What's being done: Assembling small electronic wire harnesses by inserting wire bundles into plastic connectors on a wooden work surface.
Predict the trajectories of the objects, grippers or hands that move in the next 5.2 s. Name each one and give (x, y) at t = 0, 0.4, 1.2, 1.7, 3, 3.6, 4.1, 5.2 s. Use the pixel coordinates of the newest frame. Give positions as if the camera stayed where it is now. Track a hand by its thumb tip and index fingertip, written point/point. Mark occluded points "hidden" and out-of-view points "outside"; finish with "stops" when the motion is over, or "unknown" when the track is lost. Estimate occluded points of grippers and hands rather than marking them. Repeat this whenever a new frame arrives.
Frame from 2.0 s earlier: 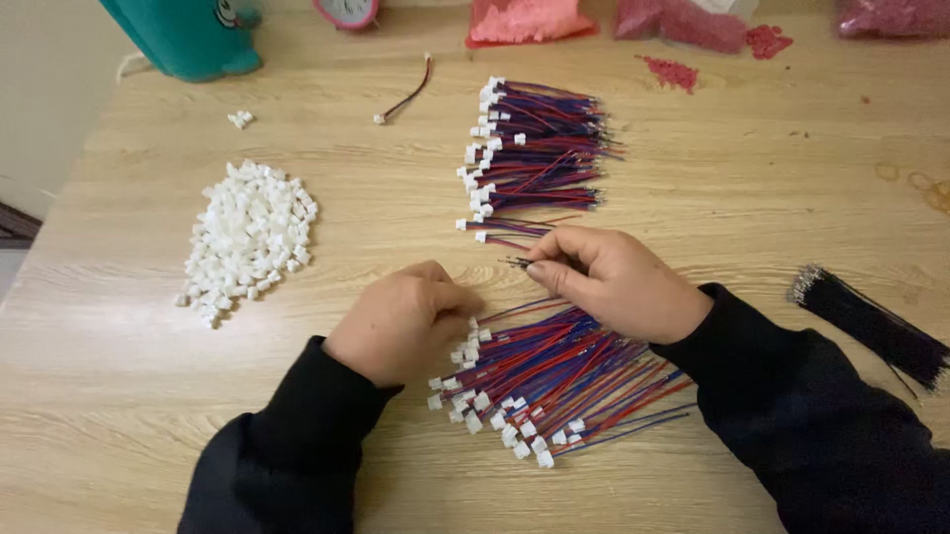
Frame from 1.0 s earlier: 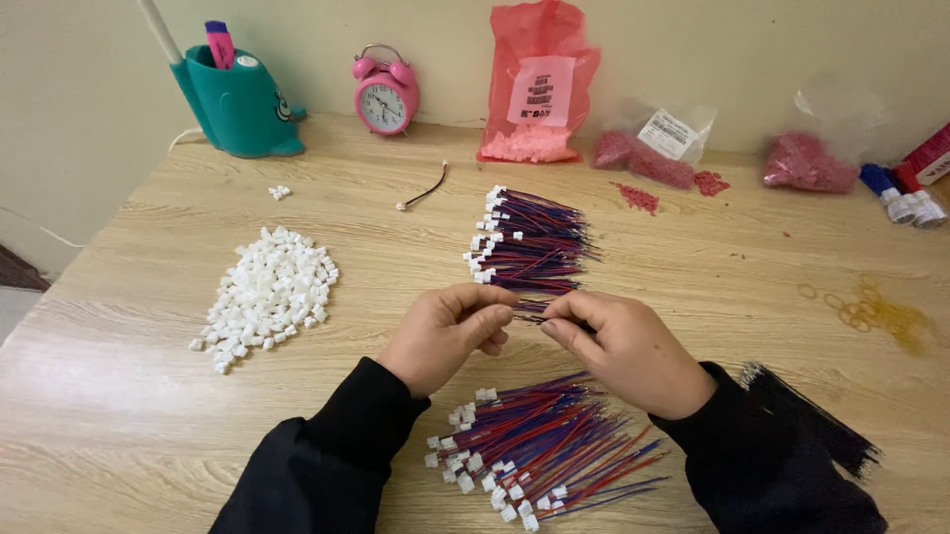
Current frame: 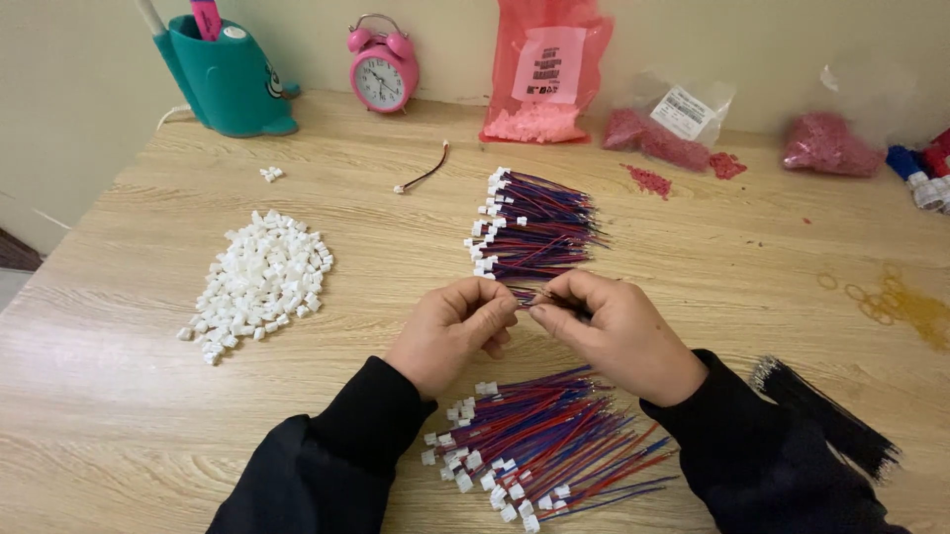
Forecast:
small bunch of black wires: (561, 303) (564, 305) (560, 305) (555, 310) (536, 324) (539, 326) (541, 312) (557, 313)
red and blue harness with white connector: (524, 301) (517, 302) (523, 310) (525, 315) (509, 313) hidden hidden hidden
red and blue harness with white connector: hidden hidden hidden hidden (517, 369) (519, 331) (529, 336) (519, 318)
left hand: (511, 302)/(515, 306) (498, 300)/(503, 286) (504, 307)/(514, 297) (509, 313)/(519, 301) (491, 371)/(502, 356) (507, 330)/(509, 321) (511, 323)/(512, 319) (503, 315)/(508, 291)
right hand: (540, 309)/(534, 306) (542, 309)/(534, 307) (540, 305)/(540, 307) (535, 311)/(530, 311) (533, 321)/(528, 331) (530, 325)/(521, 330) (538, 309)/(531, 313) (536, 316)/(529, 321)

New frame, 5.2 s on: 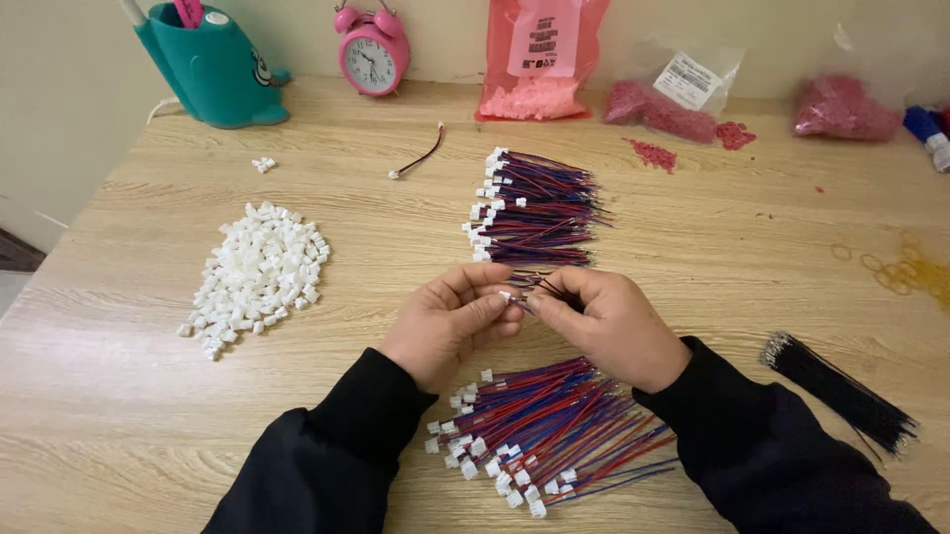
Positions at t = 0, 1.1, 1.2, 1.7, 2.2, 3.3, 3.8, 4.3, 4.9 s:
small bunch of black wires: (558, 294) (554, 306) (553, 304) (545, 281) (545, 293) (536, 310) (564, 295) stops
red and blue harness with white connector: hidden hidden hidden hidden hidden (523, 328) (524, 312) stops
left hand: (504, 299)/(509, 274) (520, 306)/(519, 291) (516, 305)/(518, 287) (486, 353)/(496, 318) (495, 389)/(500, 373) (504, 316)/(506, 308) (500, 304)/(515, 295) stops
right hand: (537, 298)/(530, 304) (532, 304)/(535, 312) (532, 303)/(532, 312) (552, 272)/(539, 279) (543, 297)/(545, 301) (530, 312)/(523, 319) (537, 304)/(533, 301) (539, 304)/(536, 302) (537, 299)/(533, 294)

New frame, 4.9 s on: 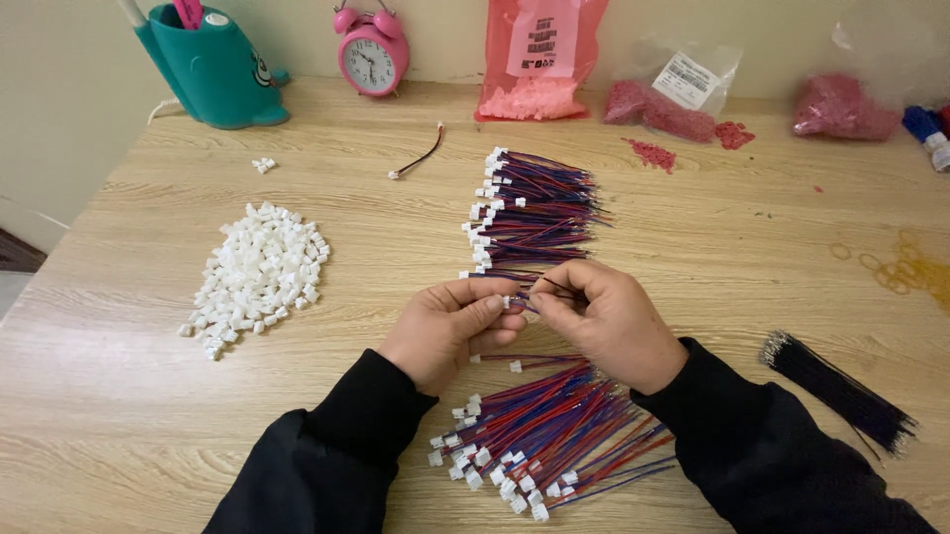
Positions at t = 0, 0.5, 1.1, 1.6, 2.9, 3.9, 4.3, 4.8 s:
small bunch of black wires: (563, 289) (562, 289) (562, 291) (551, 284) (554, 308) (551, 309) hidden hidden
red and blue harness with white connector: (515, 357) (515, 357) (515, 357) (515, 357) (517, 310) (522, 310) (522, 298) (546, 306)
left hand: (502, 304)/(513, 291) (501, 301)/(512, 289) (501, 301)/(512, 290) (508, 293)/(517, 279) (495, 307)/(500, 291) (511, 309)/(512, 288) (489, 309)/(492, 283) (535, 341)/(551, 321)
right hand: (537, 299)/(533, 293) (537, 299)/(534, 292) (537, 299)/(534, 294) (529, 288)/(528, 294) (534, 308)/(528, 304) (531, 310)/(532, 316) (732, 301)/(726, 280) (793, 379)/(812, 366)

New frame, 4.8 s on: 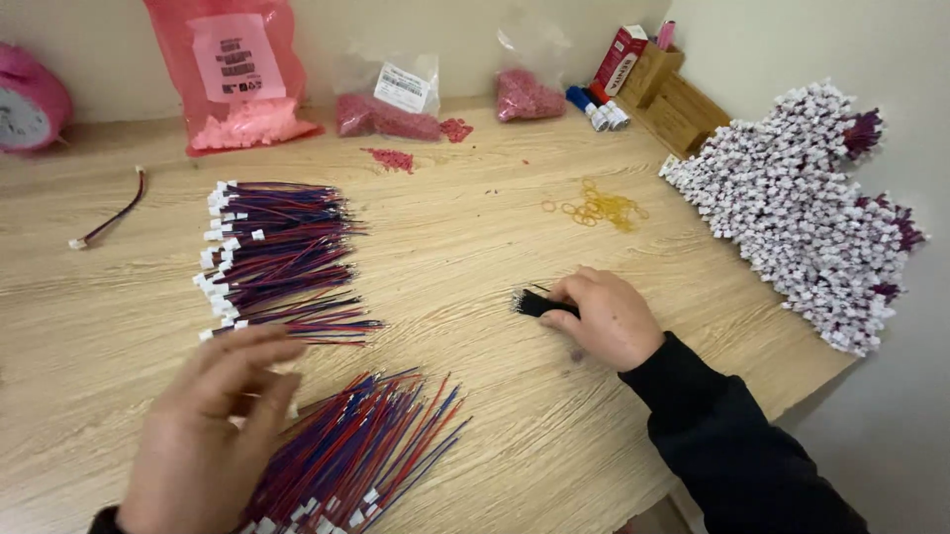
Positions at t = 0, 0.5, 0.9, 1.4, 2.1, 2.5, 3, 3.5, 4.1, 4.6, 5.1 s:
thick bunch of black wires: hidden (552, 304) (579, 281) (666, 247) (615, 289) (348, 307) (280, 278) (301, 329) (313, 317) (309, 317) (301, 325)
red and blue harness with white connector: hidden hidden hidden hidden hidden (188, 454) (170, 441) (160, 395) (102, 393) (88, 393) (96, 388)
left hand: (290, 380)/(301, 352) (527, 433)/(550, 400) (592, 404)/(559, 301) (597, 383)/(565, 291) (274, 321)/(279, 308) (288, 410)/(288, 395) (300, 405)/(295, 398) (280, 353)/(280, 335) (267, 349)/(271, 335) (256, 349)/(261, 328) (260, 349)/(263, 330)
right hand: (542, 318)/(553, 302) (546, 318)/(565, 317) (573, 286)/(583, 300) (666, 228)/(659, 236) (612, 292)/(590, 296) (327, 321)/(333, 331) (271, 293)/(280, 308) (267, 348)/(275, 358) (291, 340)/(284, 335) (286, 343)/(283, 334) (279, 350)/(283, 343)

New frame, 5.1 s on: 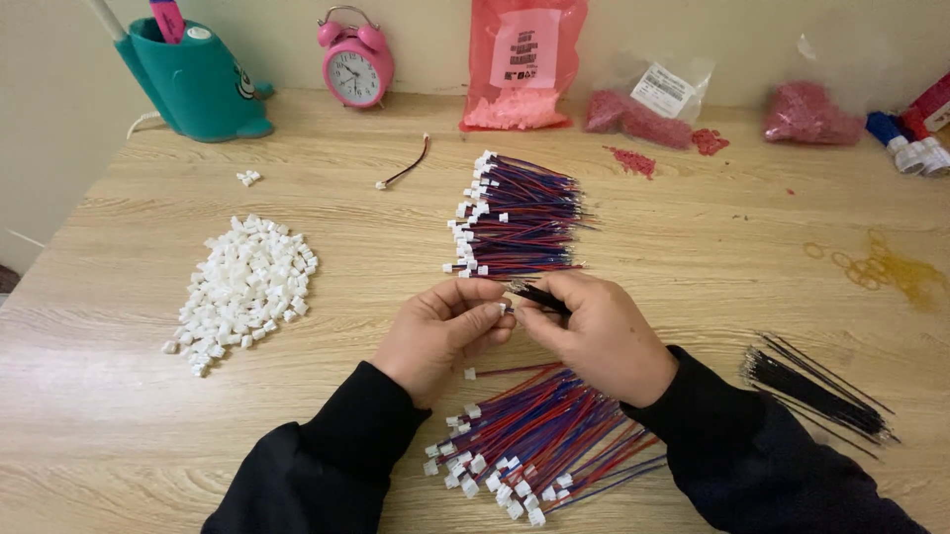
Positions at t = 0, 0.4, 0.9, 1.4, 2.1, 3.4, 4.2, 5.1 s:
thick bunch of black wires: (543, 298) (542, 299) (588, 241) (537, 309) (533, 305) (553, 293) (550, 295) (572, 267)
red and blue harness with white connector: (514, 310) (519, 308) (502, 308) (484, 294) (484, 294) (484, 294) (484, 294) hidden
red and blue harness with white connector: (511, 371) (511, 371) (511, 371) (511, 359) (509, 322) (513, 311) stops
left hand: (498, 307)/(501, 291) (500, 308)/(503, 293) (477, 332)/(486, 291) (474, 355)/(473, 345) (493, 319)/(494, 306) (492, 306)/(501, 295) (490, 308)/(503, 295) (483, 300)/(492, 285)
right hand: (521, 314)/(523, 309) (522, 308)/(519, 310) (577, 246)/(568, 258) (515, 315)/(523, 337) (514, 312)/(513, 326) (524, 303)/(519, 297) (525, 309)/(525, 304) (553, 259)/(543, 264)

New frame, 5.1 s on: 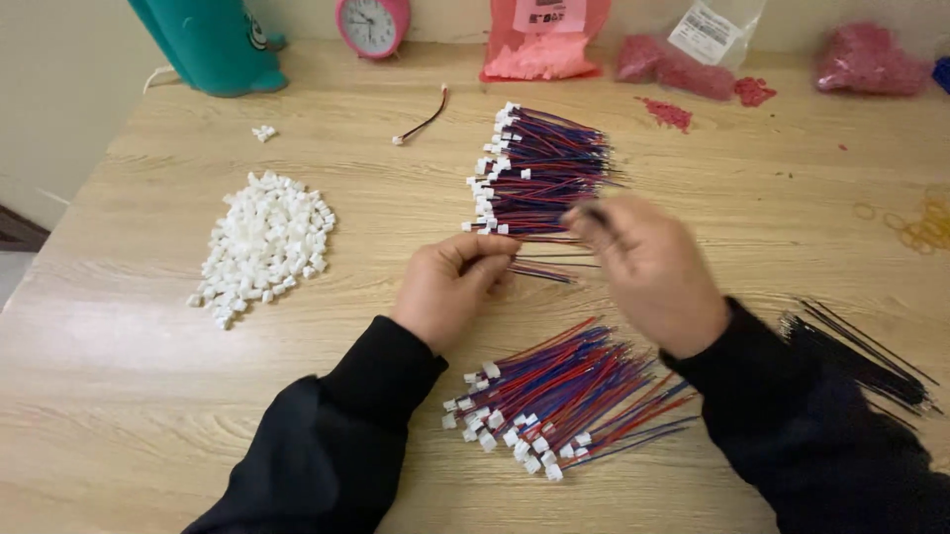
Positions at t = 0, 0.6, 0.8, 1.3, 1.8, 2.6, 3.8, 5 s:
thick bunch of black wires: (600, 223) (516, 292) (531, 241) (617, 256) (574, 218) (572, 236) (584, 228) (569, 234)
fanned pile of red and blue harnesses: (557, 393) (561, 403) (566, 398) (580, 377) stops
red and blue harness with white connector: (531, 268) (500, 264) (499, 237) (510, 237) (510, 237) hidden hidden hidden
red and blue harness with white connector: hidden hidden hidden hidden (569, 309) (540, 253) stops
left hand: (503, 260)/(513, 244) (514, 477)/(501, 352) (547, 485)/(522, 348) (519, 329)/(518, 278) (544, 315)/(539, 305) (522, 248)/(529, 236) stops
right hand: (579, 214)/(568, 219) (509, 303)/(497, 287) (524, 252)/(513, 234) (603, 262)/(589, 264) (564, 223)/(561, 237) (555, 244)/(550, 251) (557, 248)/(554, 239) (548, 244)/(546, 247)

